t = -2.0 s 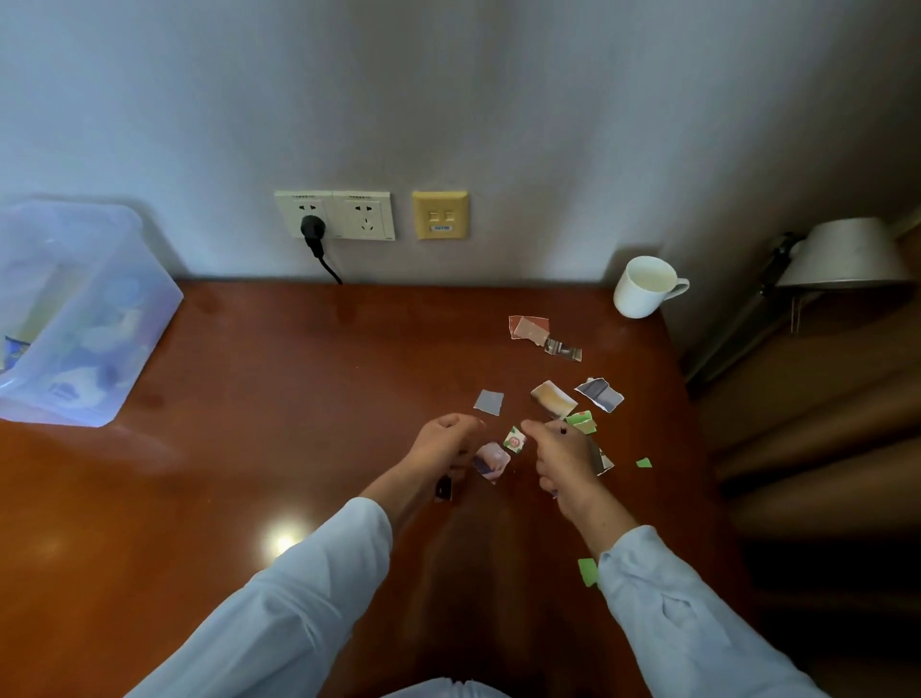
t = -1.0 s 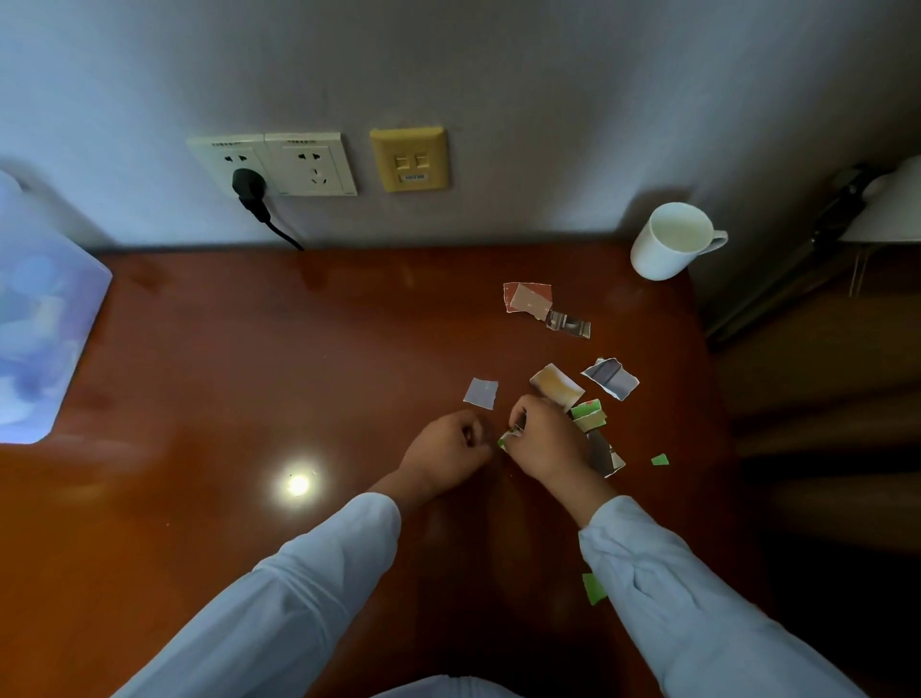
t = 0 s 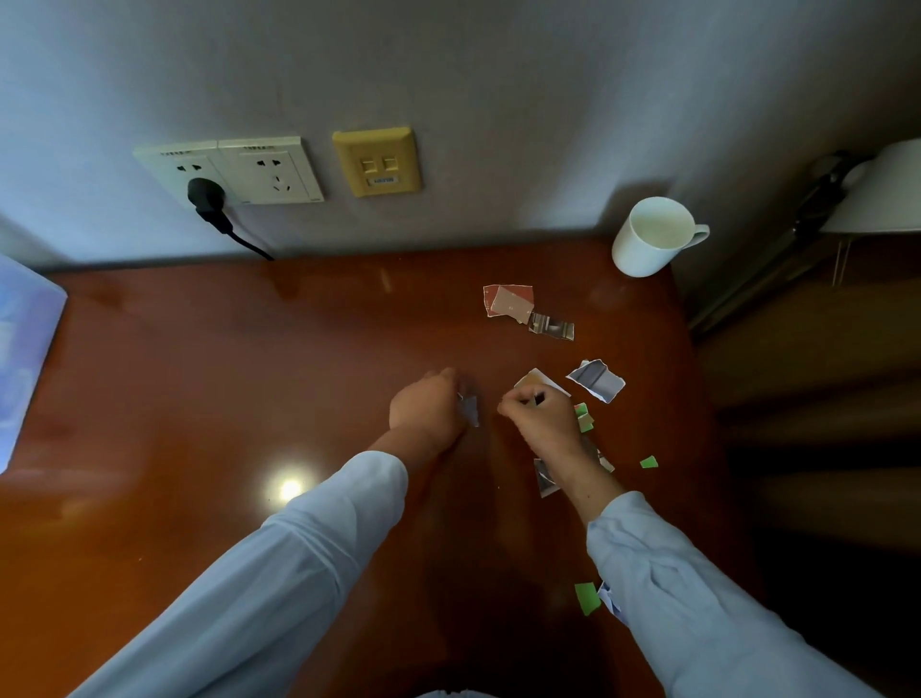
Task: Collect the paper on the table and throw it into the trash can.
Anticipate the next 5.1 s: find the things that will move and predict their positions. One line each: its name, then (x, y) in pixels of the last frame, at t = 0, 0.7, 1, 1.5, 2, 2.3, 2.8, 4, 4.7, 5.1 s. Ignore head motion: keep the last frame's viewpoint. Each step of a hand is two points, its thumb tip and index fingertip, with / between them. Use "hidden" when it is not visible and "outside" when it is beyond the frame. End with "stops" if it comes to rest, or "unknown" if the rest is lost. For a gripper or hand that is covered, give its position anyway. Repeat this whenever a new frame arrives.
grey and dark paper scraps: (469, 410) (468, 388) (490, 383) (486, 383) (416, 500) (281, 578) outside outside outside hidden
yellow and purple paper scraps: (541, 389) (528, 389) (529, 389) (528, 394) (494, 452) (380, 504) (76, 574) outside outside hidden
left hand: (471, 412)/(457, 391) (491, 404)/(484, 406) (502, 392)/(509, 387) (496, 389)/(515, 393) (410, 419)/(441, 447) (232, 489)/(290, 524) outside outside outside outside
right hand: (503, 404)/(500, 399) (530, 396)/(546, 380) (523, 392)/(542, 380) (523, 391)/(535, 395) (472, 449)/(462, 437) (337, 472)/(308, 511) outside outside outside outside

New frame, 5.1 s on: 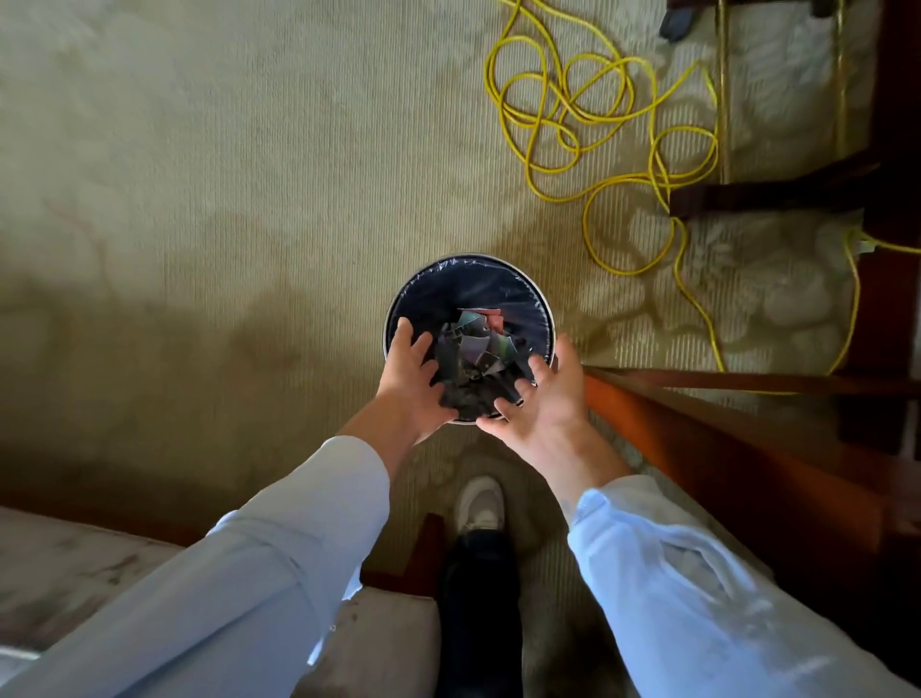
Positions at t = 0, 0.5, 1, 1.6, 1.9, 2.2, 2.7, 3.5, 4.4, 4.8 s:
left hand: (410, 319)/(433, 335) (428, 374)/(465, 375) unknown
right hand: (555, 336)/(525, 354) (576, 408)/(558, 408) unknown

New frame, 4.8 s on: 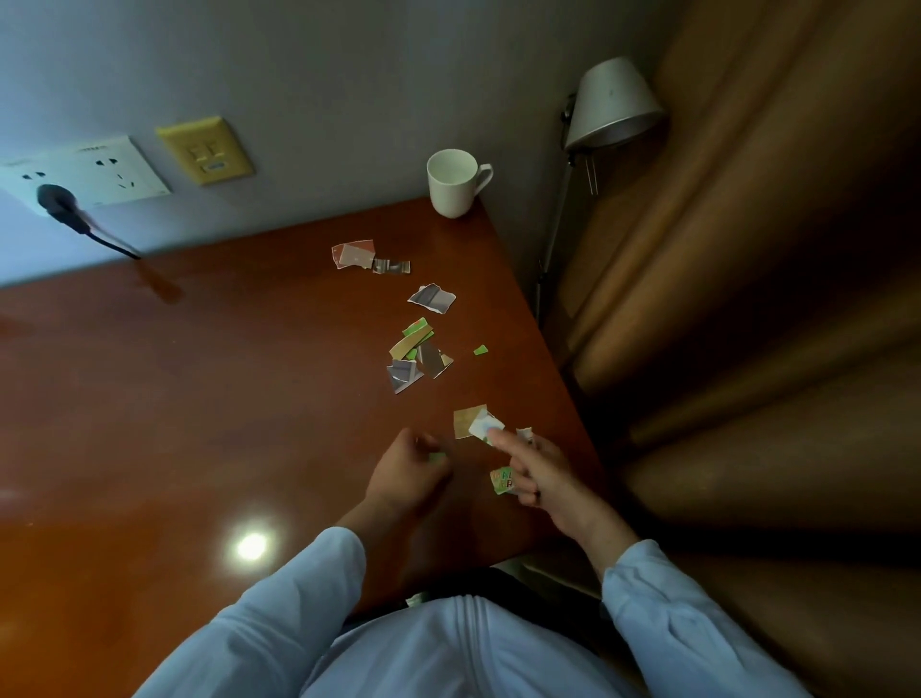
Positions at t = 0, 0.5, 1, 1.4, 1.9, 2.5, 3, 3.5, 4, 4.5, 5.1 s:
tan and white paper scraps: (478, 423) (478, 423) (478, 423) (484, 423) (470, 414) (401, 373) (399, 341) (402, 341) (317, 379) (69, 485) outside
purple and green paper scraps: (524, 439) (511, 469) (521, 450) (540, 432) (533, 389) (501, 353) (497, 356) (490, 350) (432, 376) (270, 428) (39, 526)
left hand: (447, 455)/(434, 449) (441, 465)/(434, 467) (450, 435)/(456, 437) (489, 431)/(465, 399) (480, 408)/(475, 405) (400, 375)/(406, 359) (414, 327)/(402, 341) (412, 341)/(403, 350) (301, 345)/(322, 379) (50, 440)/(59, 491) outside
right hand: (485, 436)/(502, 455) (505, 485)/(511, 454) (511, 456)/(514, 435) (529, 437)/(521, 409) (493, 378)/(510, 383) (477, 349)/(490, 338) (472, 350)/(478, 351) (456, 344)/(458, 336) (388, 350)/(387, 351) (161, 430)/(157, 438) outside

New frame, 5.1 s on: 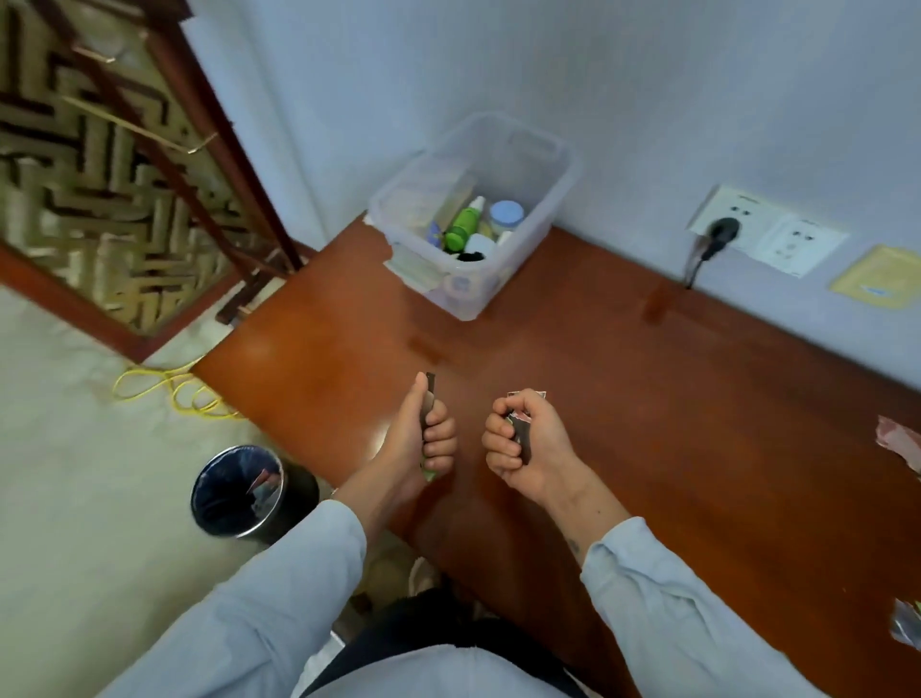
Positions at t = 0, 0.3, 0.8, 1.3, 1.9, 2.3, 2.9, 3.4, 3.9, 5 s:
tan and white paper scraps: (429, 420) (334, 459) (176, 470) (137, 480) (225, 501) hidden hidden hidden hidden hidden
purple and green paper scraps: (521, 432) (449, 430) (328, 427) (253, 445) (293, 474) (280, 481) (280, 481) hidden hidden hidden
left hand: (424, 374)/(428, 425) (316, 415)/(338, 463) (156, 443)/(182, 460) (123, 466)/(137, 475) (189, 504)/(232, 494) (193, 491)/(218, 489) (141, 478)/(164, 466) (203, 435)/(226, 422) (445, 373)/(464, 370) (881, 517)/(876, 519)
right hand: (498, 407)/(503, 414) (404, 422)/(410, 426) (230, 413)/(229, 413) (151, 432)/(142, 433) (225, 456)/(224, 469) (222, 460)/(229, 463) (188, 448)/(202, 429) (279, 422)/(289, 387) (514, 409)/(530, 376) outside

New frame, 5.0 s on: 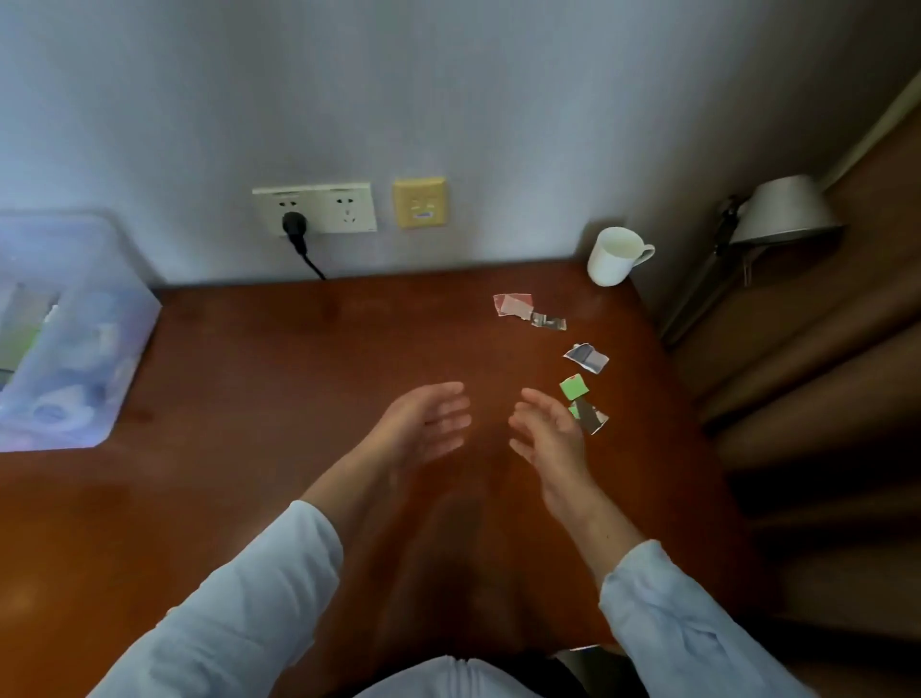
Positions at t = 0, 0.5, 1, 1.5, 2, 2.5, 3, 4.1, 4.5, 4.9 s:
grey patterned paper scraps: (568, 424) (568, 424) (568, 424) (571, 427) (566, 428) (543, 404) (542, 389) hidden hidden hidden
grey and white paper scraps: (586, 357) (586, 357) (586, 357) (586, 357) (586, 357) (586, 357) (586, 357) (580, 354) (590, 350) (624, 356)
left hand: (455, 387)/(465, 387) (571, 398)/(575, 392) (572, 429)/(558, 409) (567, 428)/(561, 411) (559, 421)/(556, 419) (538, 416)/(546, 398) (564, 392)/(558, 394) (545, 360)/(559, 348) (538, 331)/(542, 344) (583, 352)/(579, 335)
right hand: (519, 407)/(522, 390) (613, 404)/(610, 383) (589, 418)/(595, 399) (587, 420)/(593, 401) (603, 407)/(597, 387) (577, 433)/(580, 418) (583, 423)/(590, 418) (584, 363)/(585, 338) (585, 352)/(593, 349) (617, 348)/(608, 332)

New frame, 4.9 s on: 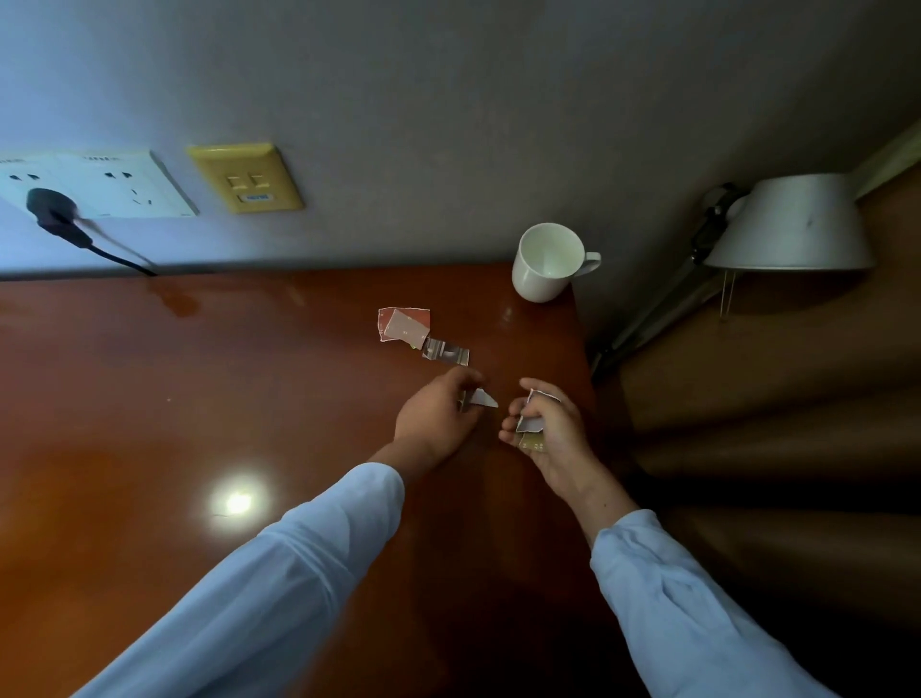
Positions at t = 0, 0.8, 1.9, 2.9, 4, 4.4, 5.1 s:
grey and white paper scraps: (531, 422) (482, 362) (440, 352) (439, 422) outside outside outside
red and pink paper scraps: (403, 327) (403, 327) (405, 339) (361, 412) outside outside outside
left hand: (480, 407)/(481, 381) (419, 360)/(417, 364) (413, 335)/(382, 341) (369, 420)/(382, 395) outside outside outside
right hand: (521, 412)/(515, 385) (472, 360)/(459, 352) (434, 354)/(441, 349) (425, 392)/(409, 383) outside outside outside

